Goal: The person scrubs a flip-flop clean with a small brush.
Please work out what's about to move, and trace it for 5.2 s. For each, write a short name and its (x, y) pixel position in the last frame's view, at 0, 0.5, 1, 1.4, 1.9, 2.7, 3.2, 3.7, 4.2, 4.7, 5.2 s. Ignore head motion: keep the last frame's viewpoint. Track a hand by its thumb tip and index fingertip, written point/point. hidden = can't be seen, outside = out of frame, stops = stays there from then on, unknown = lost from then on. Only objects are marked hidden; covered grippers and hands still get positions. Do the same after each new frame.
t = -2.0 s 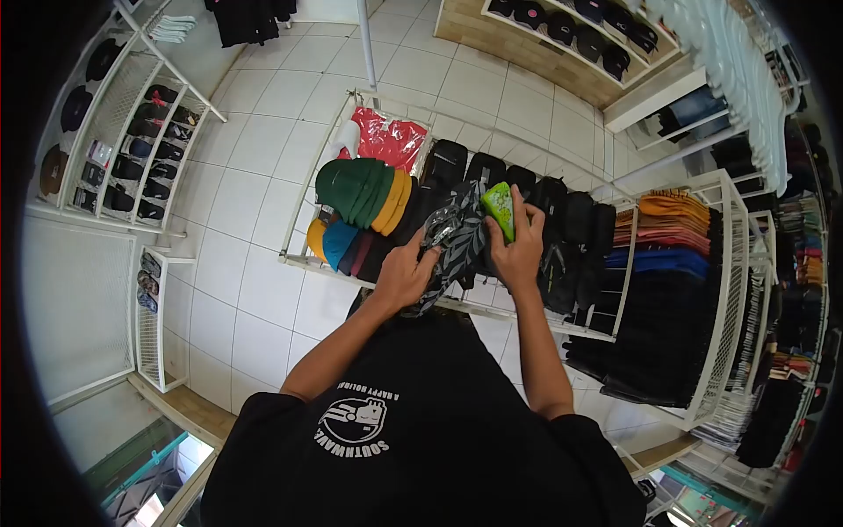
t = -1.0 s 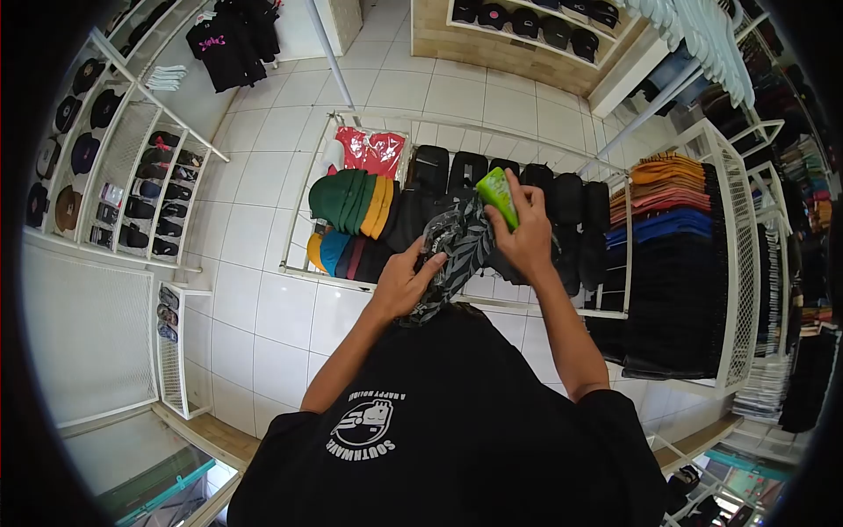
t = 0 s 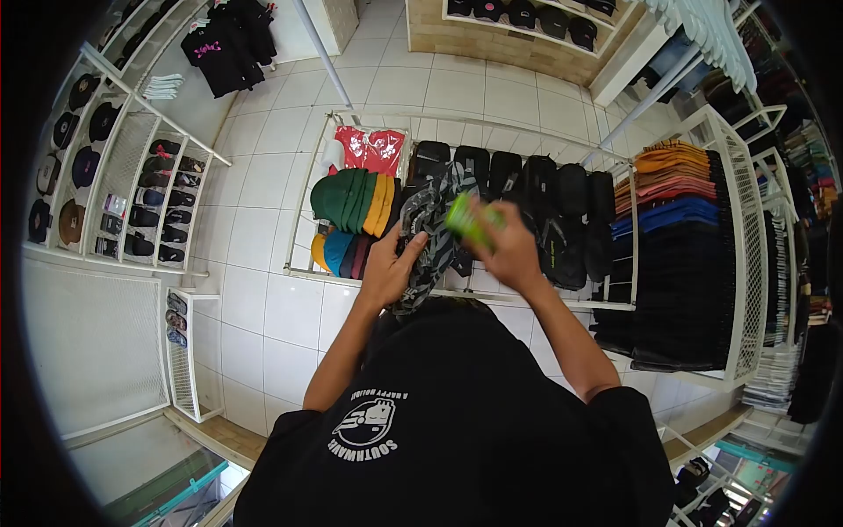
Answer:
black and grey leaf-patterned flip-flop: (435, 235) (441, 225) (436, 235) (442, 229) (443, 253) (412, 233) (362, 217) (344, 224) (322, 214) stops
small green scrub brush: (472, 221) (460, 254) (477, 225) (462, 245) (475, 211) (466, 205) (386, 212) (363, 175) (333, 188) (343, 187) (358, 180)
left hand: (423, 234)/(418, 221) (428, 235)/(425, 220) (425, 233)/(422, 221) (435, 240)/(432, 227) (436, 246)/(433, 234) (401, 230)/(400, 219) (354, 211)/(360, 204) (333, 216)/(339, 204) (314, 213)/(317, 206) (305, 210)/(310, 204) (312, 212)/(317, 207)
right hand: (470, 240)/(475, 199) (468, 261)/(467, 223) (464, 253)/(471, 210) (467, 252)/(465, 213) (473, 224)/(482, 184) (448, 240)/(451, 197) (388, 226)/(386, 183) (361, 184)/(372, 146) (337, 207)/(330, 170) (340, 211)/(336, 173) (355, 203)/(354, 164)

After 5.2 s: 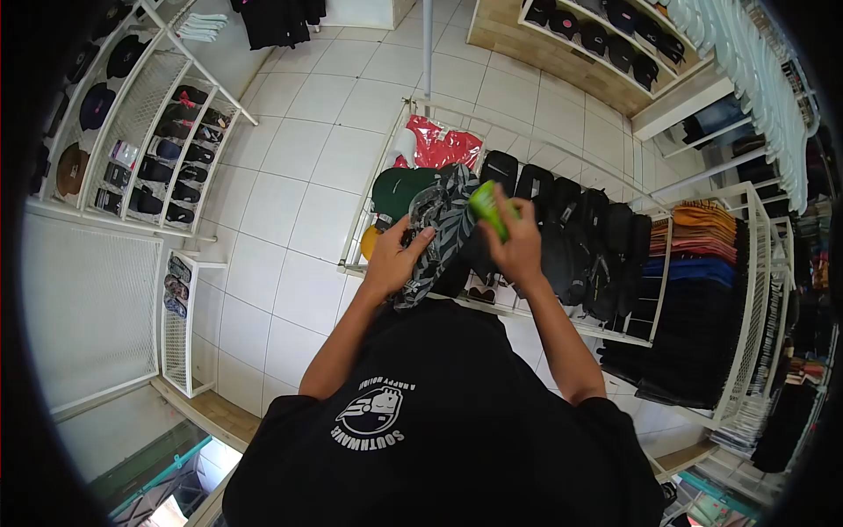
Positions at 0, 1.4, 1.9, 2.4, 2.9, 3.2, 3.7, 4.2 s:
black and grey leaf-patterned flip-flop: (439, 231) (454, 248) (451, 250) (452, 244) (452, 243) (458, 260) (486, 190) (448, 187)
small green scrub brush: (491, 208) (491, 216) (486, 198) (501, 193) (508, 190) (519, 202) (551, 225) (498, 247)
left hand: (430, 231)/(426, 220) (448, 241)/(443, 225) (449, 249)/(443, 226) (442, 248)/(437, 228) (440, 244)/(438, 228) (446, 279)/(443, 239) (457, 210)/(427, 178) (441, 202)/(427, 181)
right hand: (479, 230)/(492, 190) (485, 230)/(497, 190) (481, 214)/(495, 172) (485, 215)/(502, 175) (497, 206)/(516, 174) (516, 209)/(513, 194) (511, 232)/(524, 222) (463, 261)/(481, 231)

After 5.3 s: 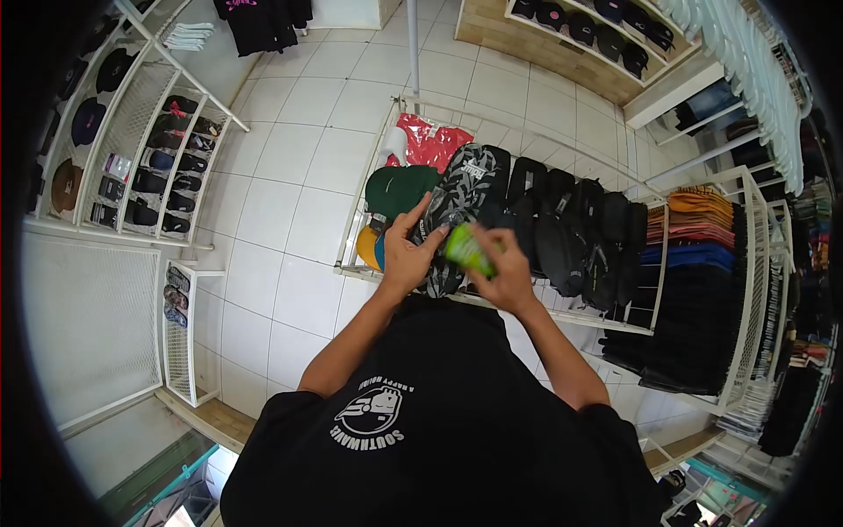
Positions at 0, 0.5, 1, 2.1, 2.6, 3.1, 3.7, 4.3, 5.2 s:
black and grey leaf-patterned flip-flop: (456, 211) (449, 220) (446, 222) (460, 230) (452, 241) (449, 251) (441, 242) (430, 246) (484, 265)
small green scrub brush: (469, 250) (484, 223) (477, 229) (517, 187) (492, 196) (482, 212) (447, 259) (454, 247) (519, 255)
left hand: (443, 230)/(429, 193) (440, 231)/(426, 198) (437, 231)/(425, 201) (445, 249)/(437, 208) (454, 258)/(441, 211) (434, 236)/(435, 212) (434, 230)/(437, 212) (428, 226)/(435, 212) (472, 250)/(479, 235)
right hand: (467, 265)/(475, 223) (467, 247)/(486, 205) (463, 249)/(478, 206) (497, 203)/(520, 167) (483, 212)/(500, 169) (491, 229)/(488, 185) (476, 259)/(440, 246) (468, 263)/(445, 245) (515, 261)/(538, 232)

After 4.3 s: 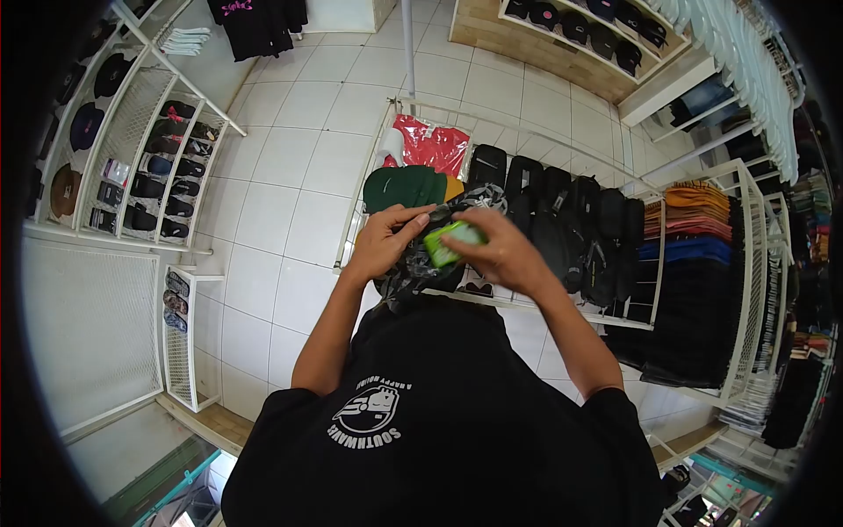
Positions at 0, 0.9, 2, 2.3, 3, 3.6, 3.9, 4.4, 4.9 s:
black and grey leaf-patterned flip-flop: (428, 242) (482, 260) (599, 285) (601, 280) (604, 288) (602, 290) (590, 280) (603, 270) (592, 282)
small green scrub brush: (452, 242) (516, 249) (642, 276) (647, 277) (635, 282) (635, 276) (650, 267) (626, 304) (642, 261)
left hand: (426, 222)/(432, 209) (470, 245)/(476, 231) (594, 265)/(600, 254) (599, 262)/(602, 250) (600, 269)/(602, 256) (598, 272)/(599, 260) (587, 260)/(589, 256) (602, 266)/(597, 274) (597, 271)/(593, 279)
right hand: (466, 258)/(443, 240) (513, 256)/(535, 226) (625, 282)/(649, 265) (631, 286)/(652, 262) (628, 290)/(641, 267) (628, 284)/(642, 261) (636, 274)/(656, 252) (615, 308)/(641, 279) (624, 273)/(645, 247)

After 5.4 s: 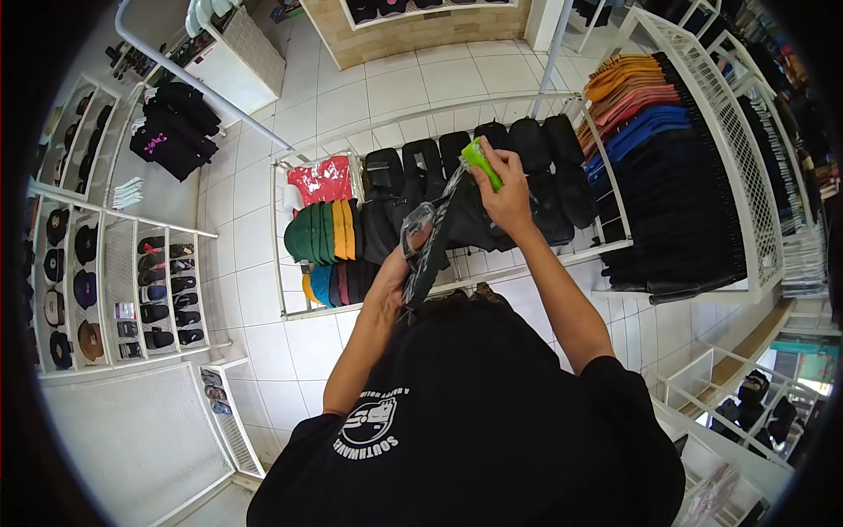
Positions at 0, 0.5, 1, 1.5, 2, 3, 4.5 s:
black and grey leaf-patterned flip-flop: (433, 235) (428, 235) (421, 236) (377, 210) (420, 241) (424, 237) (388, 229)
small green scrub brush: (481, 163) (475, 166) (463, 168) (441, 222) (458, 229) (485, 199) (422, 212)
left hand: (420, 219)/(428, 236) (421, 228)/(435, 235) (411, 218)/(425, 238) (365, 210)/(372, 197) (435, 256)/(420, 215) (415, 254)/(409, 234) (340, 204)/(363, 189)
right hand: (469, 178)/(478, 143) (464, 185)/(471, 146) (451, 189)/(454, 150) (414, 255)/(437, 194) (454, 262)/(443, 212) (468, 235)/(474, 171) (419, 217)/(426, 183)

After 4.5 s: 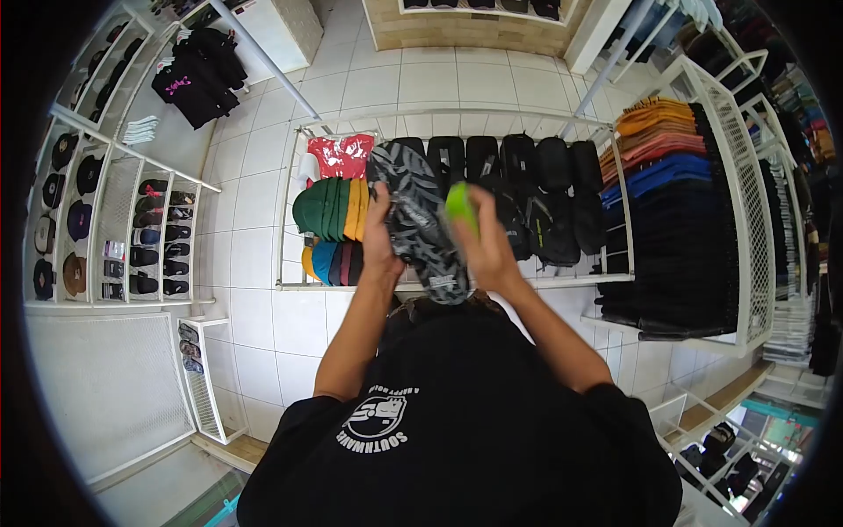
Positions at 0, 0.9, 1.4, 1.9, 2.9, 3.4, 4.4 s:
black and grey leaf-patterned flip-flop: (418, 219) (433, 245) (432, 233) (450, 234) (429, 207) (374, 211) (264, 211)
small green scrub brush: (460, 209) (480, 251) (502, 228) (523, 224) (477, 192) (436, 224) (330, 248)
left hand: (375, 183)/(399, 173) (439, 252)/(445, 214) (422, 248)/(431, 227) (431, 245)/(434, 226) (431, 216)/(426, 201) (352, 201)/(368, 190) (236, 199)/(262, 190)
right hand: (458, 214)/(468, 181) (475, 275)/(474, 232) (503, 253)/(498, 209) (509, 251)/(515, 204) (466, 219)/(479, 176) (430, 236)/(439, 194) (320, 258)/(337, 220)

